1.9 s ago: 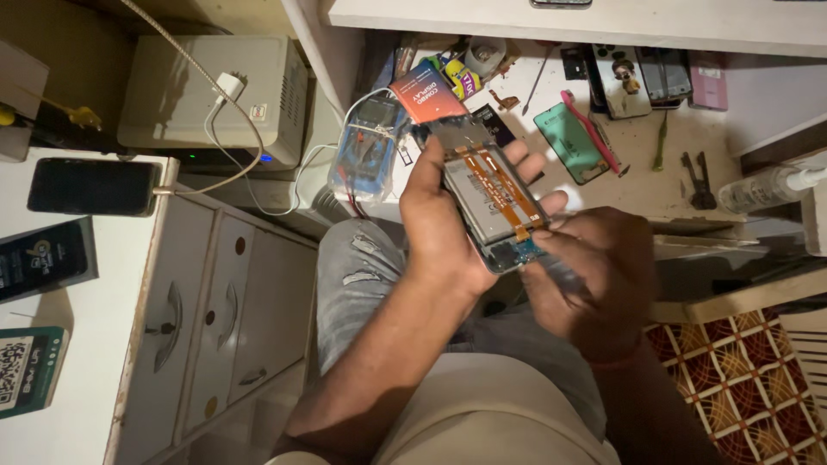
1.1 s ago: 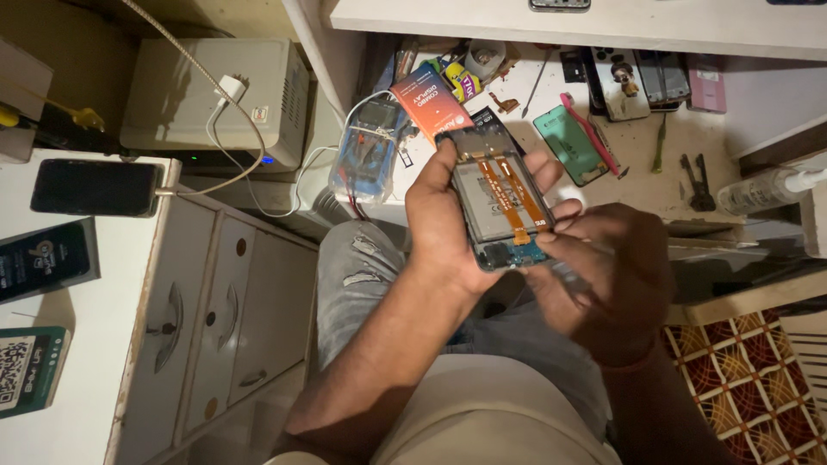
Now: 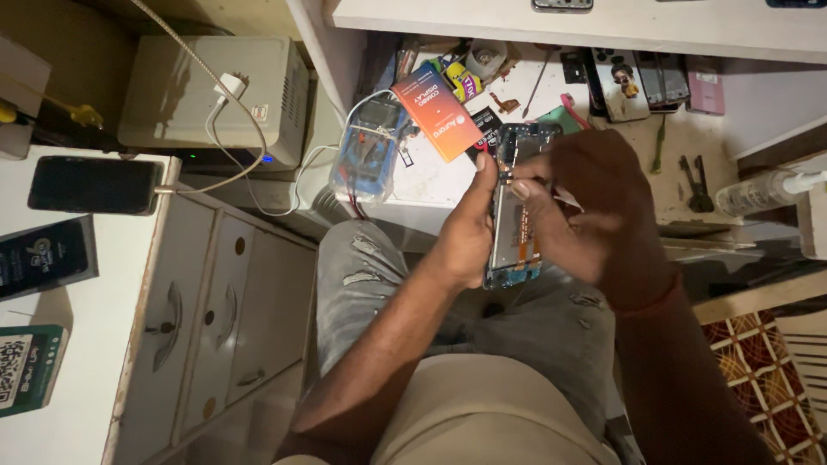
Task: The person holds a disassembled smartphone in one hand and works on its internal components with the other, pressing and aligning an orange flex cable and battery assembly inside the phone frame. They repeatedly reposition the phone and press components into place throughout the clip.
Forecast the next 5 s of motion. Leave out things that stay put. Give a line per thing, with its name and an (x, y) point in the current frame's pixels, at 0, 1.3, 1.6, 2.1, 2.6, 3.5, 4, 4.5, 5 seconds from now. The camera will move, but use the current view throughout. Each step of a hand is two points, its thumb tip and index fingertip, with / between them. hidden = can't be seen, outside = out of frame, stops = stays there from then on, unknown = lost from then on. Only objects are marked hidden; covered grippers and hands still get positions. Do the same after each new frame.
disassembled smartphone with orange flex cables: (519, 207) (481, 182) (462, 183) (430, 179) (442, 188) (428, 193) (430, 196) (432, 197) (437, 199)
left hand: (489, 156)/(542, 193) (449, 143)/(500, 153) (433, 151)/(482, 160) (404, 140)/(456, 143) (407, 141)/(472, 161) (392, 148)/(446, 148) (407, 151)/(447, 155) (398, 146)/(449, 155) (405, 147)/(455, 156)
right hand: (531, 187)/(531, 176) (507, 190)/(508, 179) (454, 270)/(447, 265) (421, 312)/(409, 309) (465, 213)/(476, 186) (455, 243)/(450, 229) (455, 244)/(444, 224) (468, 248)/(460, 233) (459, 269)/(458, 238)

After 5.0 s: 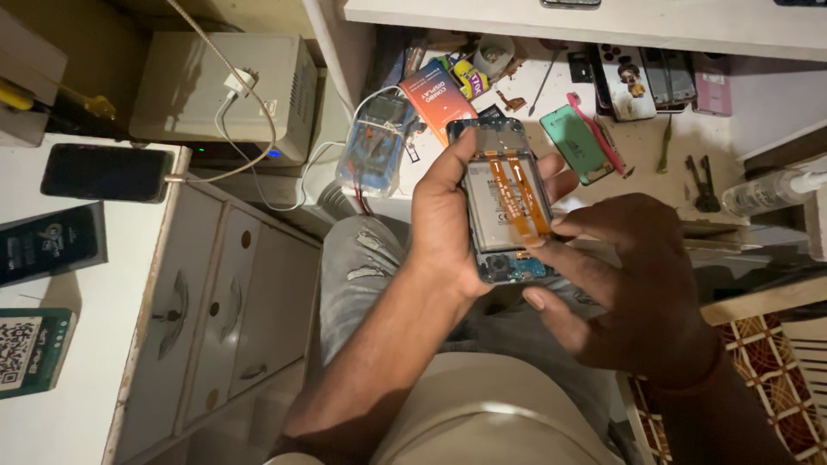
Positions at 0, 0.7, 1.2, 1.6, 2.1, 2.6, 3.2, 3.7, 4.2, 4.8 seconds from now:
left hand: (463, 133)/(529, 146) (466, 134)/(532, 147) (473, 136)/(547, 166) (475, 141)/(524, 147) (478, 138)/(525, 142) (479, 141)/(524, 148) (469, 140)/(520, 145) (473, 137)/(536, 153) (474, 137)/(525, 141) (481, 132)/(547, 151)
right hand: (536, 294)/(543, 253) (539, 299)/(548, 271) (539, 299)/(538, 274) (545, 291)/(537, 267) (537, 300)/(546, 263) (539, 302)/(537, 268) (535, 295)/(537, 259) (538, 299)/(538, 266) (540, 292)/(541, 253) (548, 273)/(543, 240)

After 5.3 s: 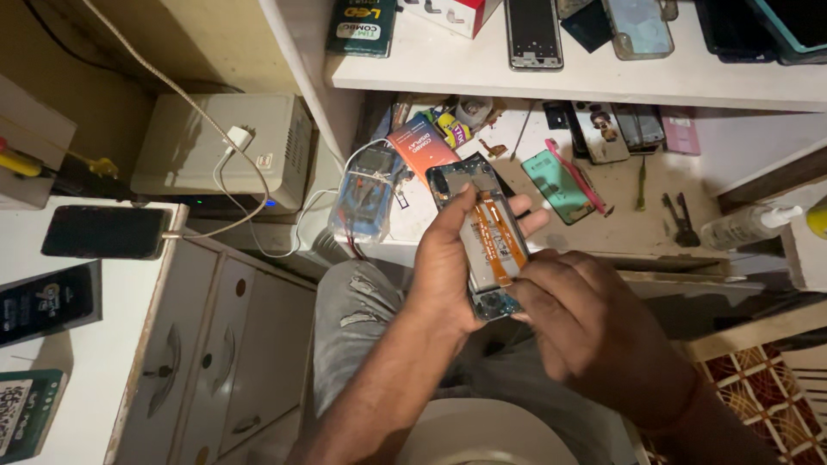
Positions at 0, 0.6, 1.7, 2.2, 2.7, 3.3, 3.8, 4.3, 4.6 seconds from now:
disassembled smartphone with orange flex cables: (483, 238) (492, 229) (529, 262) (517, 278) (518, 273) (523, 283) stops
left hand: (461, 188)/(513, 202) (454, 180)/(527, 174) (451, 207)/(534, 240) (515, 251)/(544, 244) (533, 273)/(545, 233) (537, 289)/(556, 242) (540, 289)/(559, 250) stops
right hand: (531, 314)/(517, 282) (580, 297)/(568, 257) (572, 206)/(553, 209) (553, 212)/(530, 215) (551, 226)/(537, 202) (564, 239)/(548, 203) (567, 246)/(547, 206) stops

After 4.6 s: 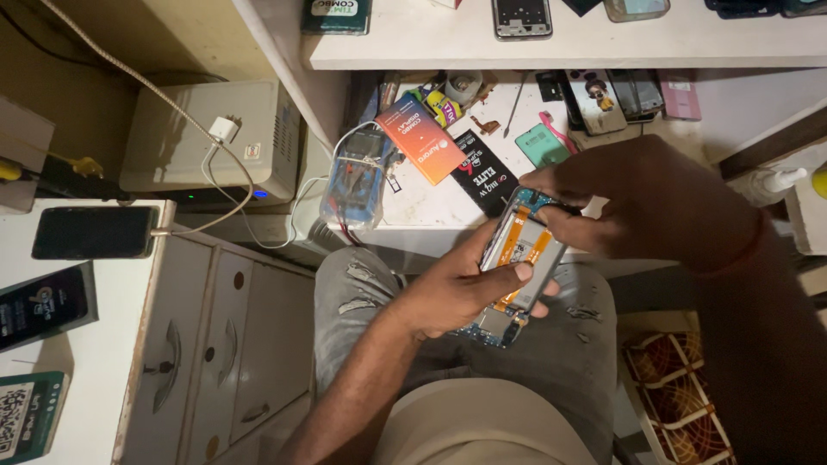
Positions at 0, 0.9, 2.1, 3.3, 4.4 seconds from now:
disassembled smartphone with orange flex cables: (516, 266) (517, 279) (531, 274) (531, 276) (524, 282)
left hand: (529, 269)/(547, 228) (525, 295)/(557, 237) (535, 291)/(559, 235) (535, 286)/(555, 225) (533, 296)/(558, 239)
right hand: (552, 225)/(528, 190) (579, 245)/(554, 194) (570, 235)/(572, 193) (573, 234)/(564, 179) (570, 246)/(562, 198)

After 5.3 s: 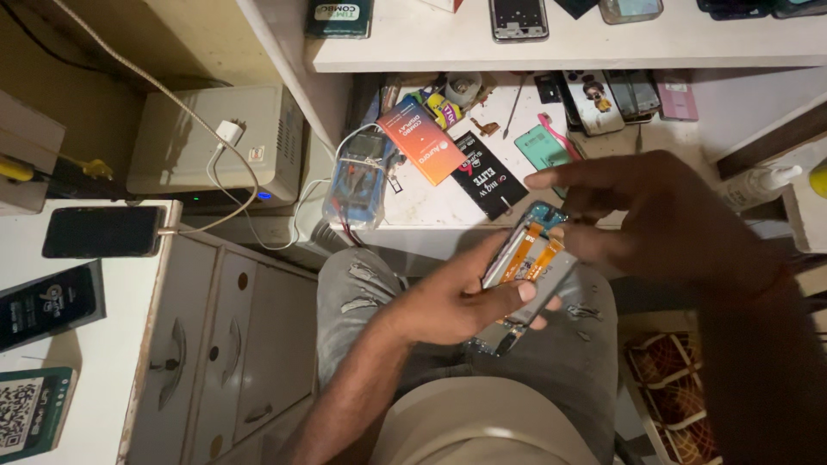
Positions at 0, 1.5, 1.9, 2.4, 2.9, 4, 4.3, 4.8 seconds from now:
disassembled smartphone with orange flex cables: (522, 278) (445, 207) (452, 209) (449, 212) stops
left hand: (533, 287)/(556, 235) (476, 222)/(472, 165) (490, 250)/(458, 148) (476, 215)/(459, 150) (469, 213)/(457, 154) (482, 219)/(470, 157) (482, 220)/(469, 161) (477, 237)/(463, 166)
right hand: (570, 243)/(538, 190) (506, 247)/(506, 224) (511, 248)/(521, 223) (499, 257)/(522, 239) (509, 287)/(505, 261) (510, 294)/(500, 270) (500, 294)/(487, 270) (508, 289)/(495, 272)

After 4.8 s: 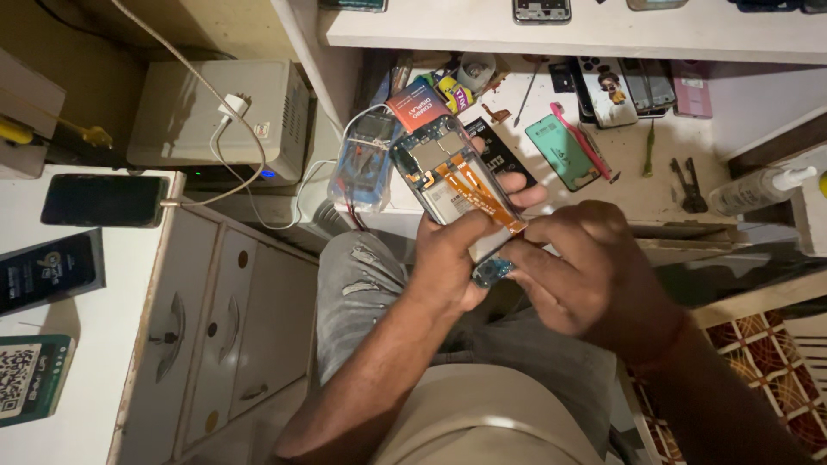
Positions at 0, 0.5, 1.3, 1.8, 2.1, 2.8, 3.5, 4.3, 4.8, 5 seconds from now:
left hand: (491, 220)/(480, 148) (497, 237)/(478, 139) (498, 232)/(478, 134) (499, 231)/(478, 136) (497, 220)/(482, 134) (495, 219)/(481, 135) (501, 217)/(482, 139) (501, 207)/(498, 153) (497, 206)/(485, 149) (498, 203)/(486, 152)
right hand: (521, 276)/(509, 256) (521, 272)/(509, 256) (527, 262)/(519, 245) (529, 255)/(511, 243) (527, 261)/(517, 245) (533, 264)/(517, 247) (529, 267)/(524, 243) (550, 257)/(521, 246) (531, 267)/(526, 240) (529, 271)/(526, 235)

